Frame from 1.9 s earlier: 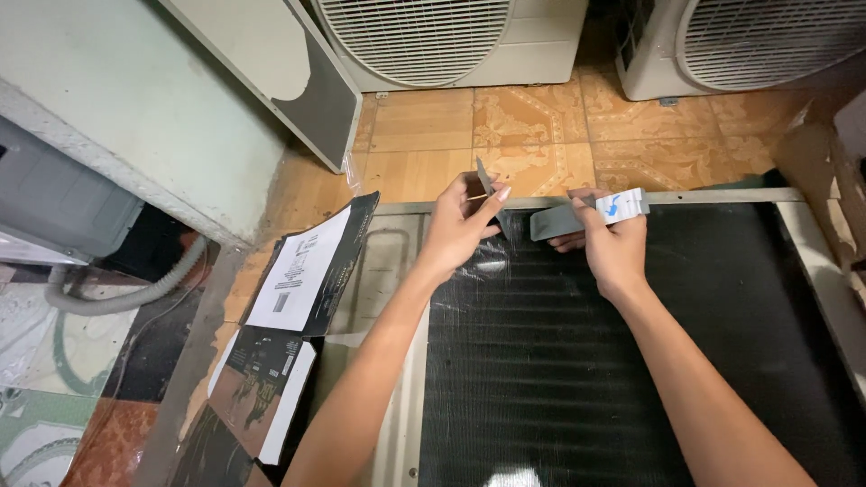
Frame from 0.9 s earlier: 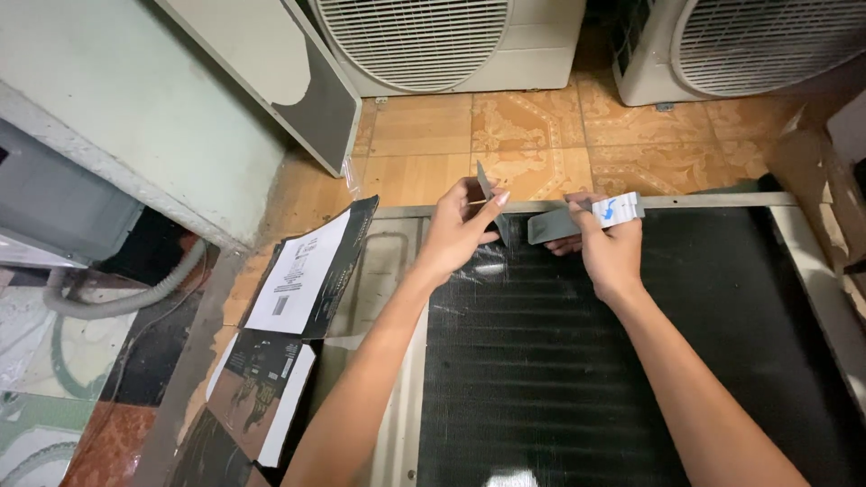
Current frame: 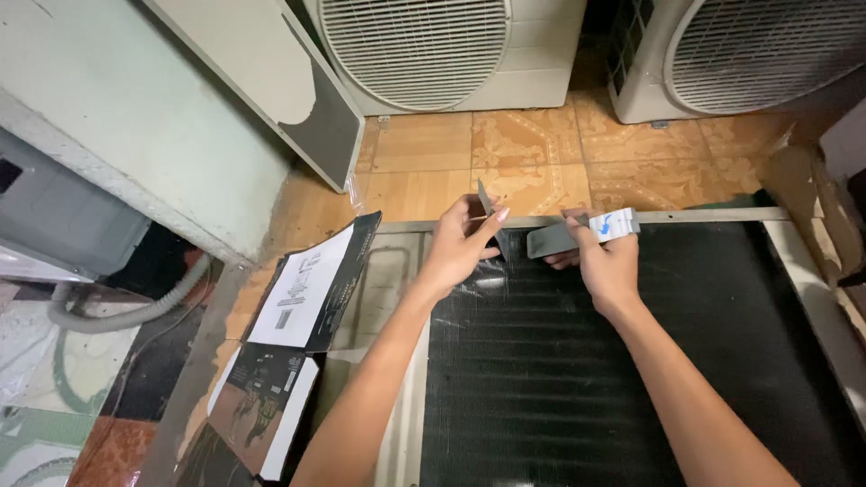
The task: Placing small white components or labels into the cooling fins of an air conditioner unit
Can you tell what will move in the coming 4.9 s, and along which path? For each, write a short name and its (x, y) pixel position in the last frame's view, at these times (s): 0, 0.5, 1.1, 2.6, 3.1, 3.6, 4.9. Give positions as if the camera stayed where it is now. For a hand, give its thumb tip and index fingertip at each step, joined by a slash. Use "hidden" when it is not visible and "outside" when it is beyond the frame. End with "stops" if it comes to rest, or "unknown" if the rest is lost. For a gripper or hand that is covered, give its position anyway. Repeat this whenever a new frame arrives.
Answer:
gray metal bracket with white and blue label: (582, 233) (581, 231) (564, 245) (552, 246) (547, 248) (540, 238) (554, 232)
right hand: (576, 222)/(566, 216) (574, 221)/(565, 215) (536, 244)/(537, 237) (537, 246)/(530, 245) (540, 246)/(531, 241) (525, 237)/(530, 241) (536, 228)/(528, 222)

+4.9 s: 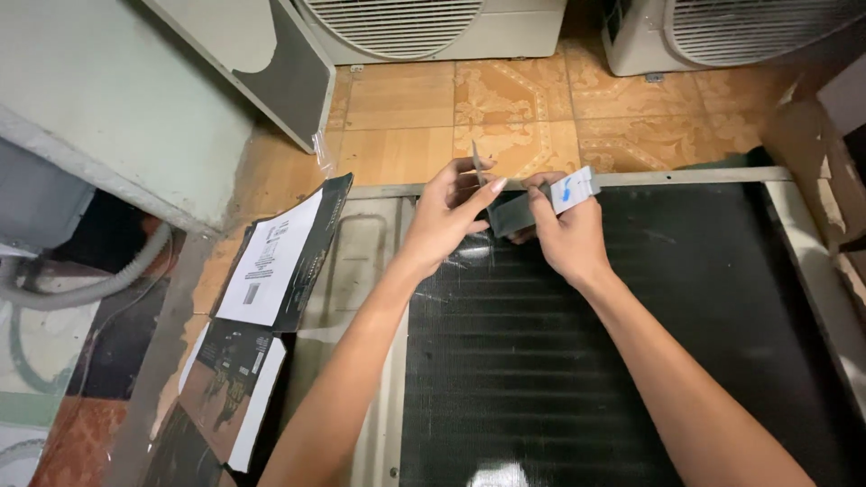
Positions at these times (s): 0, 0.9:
gray metal bracket with white and blue label: (543, 202) (564, 208)
right hand: (523, 197)/(514, 189) (545, 215)/(541, 196)

